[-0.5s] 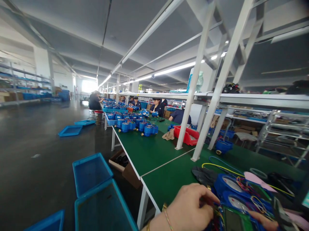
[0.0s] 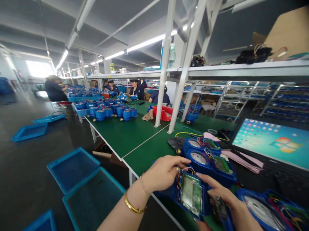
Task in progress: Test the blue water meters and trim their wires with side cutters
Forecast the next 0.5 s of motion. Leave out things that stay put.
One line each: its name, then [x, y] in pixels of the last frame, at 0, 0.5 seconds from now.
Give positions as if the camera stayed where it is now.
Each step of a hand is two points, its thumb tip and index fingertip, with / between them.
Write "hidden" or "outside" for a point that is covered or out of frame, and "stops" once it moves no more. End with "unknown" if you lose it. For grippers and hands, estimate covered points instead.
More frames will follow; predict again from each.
left hand: [177, 170]/[192, 164] [184, 163]/[189, 163]

